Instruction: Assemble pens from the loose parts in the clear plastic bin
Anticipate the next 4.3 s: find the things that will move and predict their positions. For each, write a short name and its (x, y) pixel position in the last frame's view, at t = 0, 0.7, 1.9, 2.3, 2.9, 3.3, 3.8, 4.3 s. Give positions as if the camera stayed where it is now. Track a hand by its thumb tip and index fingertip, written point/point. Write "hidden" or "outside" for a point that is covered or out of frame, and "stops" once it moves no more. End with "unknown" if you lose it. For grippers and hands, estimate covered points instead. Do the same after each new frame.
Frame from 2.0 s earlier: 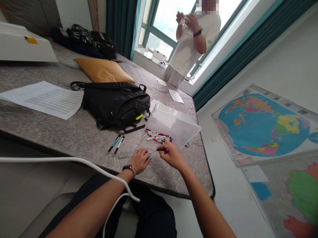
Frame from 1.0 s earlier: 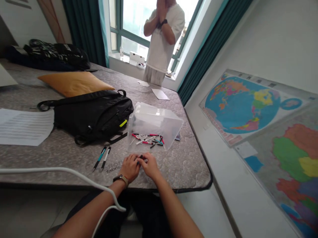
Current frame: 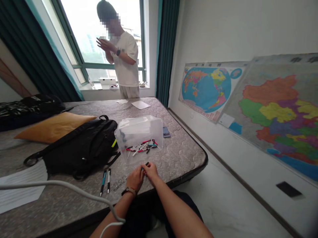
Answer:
right hand: (142, 163)/(146, 167) (145, 163)/(146, 162) (147, 165)/(148, 164) (147, 164)/(148, 165) (147, 164)/(147, 164) (147, 164)/(148, 164) (146, 164)/(147, 164) (151, 159)/(152, 161)

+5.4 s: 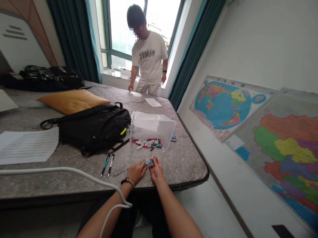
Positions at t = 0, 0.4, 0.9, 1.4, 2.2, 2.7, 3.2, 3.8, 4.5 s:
black pen grip section: (152, 161) (146, 156) (149, 156) (149, 155) (148, 155) (152, 157) stops
right hand: (155, 158)/(155, 158) (148, 151)/(146, 150) (157, 138)/(156, 138) (157, 140)/(156, 140) (155, 149)/(155, 149) (158, 153)/(158, 152) (157, 154)/(155, 152) stops

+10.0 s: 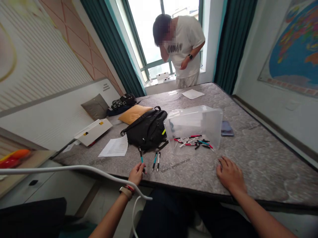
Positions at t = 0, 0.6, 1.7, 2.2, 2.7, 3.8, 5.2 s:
teal pen barrel: (142, 159) (151, 160) (159, 159) stops
black pen grip section: (141, 153) (157, 163) (158, 166) (154, 165) (155, 168) stops
white pen barrel: hidden hidden hidden hidden hidden (187, 145) (181, 163)
left hand: (145, 163)/(147, 167) (148, 159)/(151, 158) (156, 163)/(159, 162) (158, 165)/(158, 159) (173, 161)/(176, 156) (185, 147)/(187, 144) (183, 166)/(181, 159)

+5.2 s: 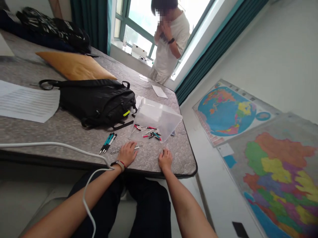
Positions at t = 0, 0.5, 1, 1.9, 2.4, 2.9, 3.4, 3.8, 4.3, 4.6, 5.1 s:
thin pen ink refill: hidden hidden hidden (142, 147) (143, 146) (163, 143) (156, 144) hidden hidden hidden hidden

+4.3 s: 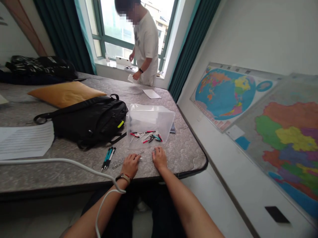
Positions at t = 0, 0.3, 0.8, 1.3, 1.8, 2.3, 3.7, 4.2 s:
right hand: (154, 153)/(154, 149) (155, 153)/(153, 149) (156, 153)/(154, 153) (156, 153)/(155, 152) (155, 152)/(156, 151) (155, 137)/(153, 137) (148, 138)/(146, 139) (152, 141)/(150, 141)

